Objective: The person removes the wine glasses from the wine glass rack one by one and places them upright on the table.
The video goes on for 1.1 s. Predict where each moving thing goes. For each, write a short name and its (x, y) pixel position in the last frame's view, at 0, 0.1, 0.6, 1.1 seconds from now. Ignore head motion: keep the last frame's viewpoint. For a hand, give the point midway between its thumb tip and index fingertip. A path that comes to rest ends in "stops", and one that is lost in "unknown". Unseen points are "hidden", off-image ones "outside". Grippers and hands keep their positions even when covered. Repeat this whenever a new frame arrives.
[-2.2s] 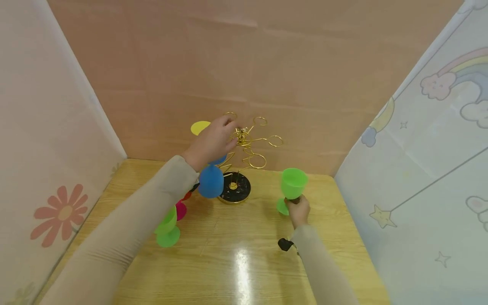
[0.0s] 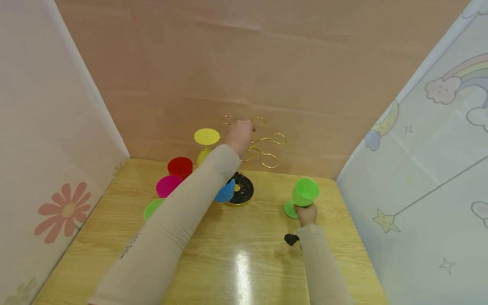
blue plastic wine glass: hidden (228, 190) (235, 190) (245, 185)

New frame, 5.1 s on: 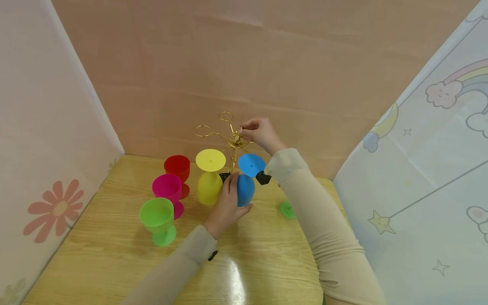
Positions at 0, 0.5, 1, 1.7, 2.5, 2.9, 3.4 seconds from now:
blue plastic wine glass: (246, 182) (248, 181) (246, 181) (246, 176) (243, 173) (240, 174) (240, 183)

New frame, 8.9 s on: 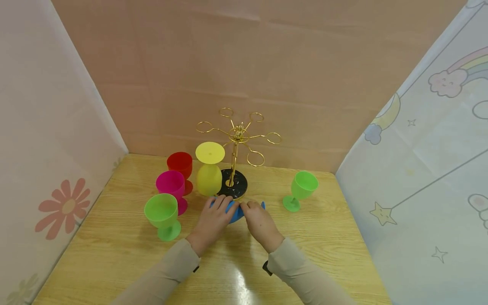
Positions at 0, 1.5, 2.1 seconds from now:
blue plastic wine glass: (237, 212) (244, 211) (263, 199)
left hand: (235, 213) (243, 212) (242, 176)
right hand: (248, 212) (255, 214) (272, 211)

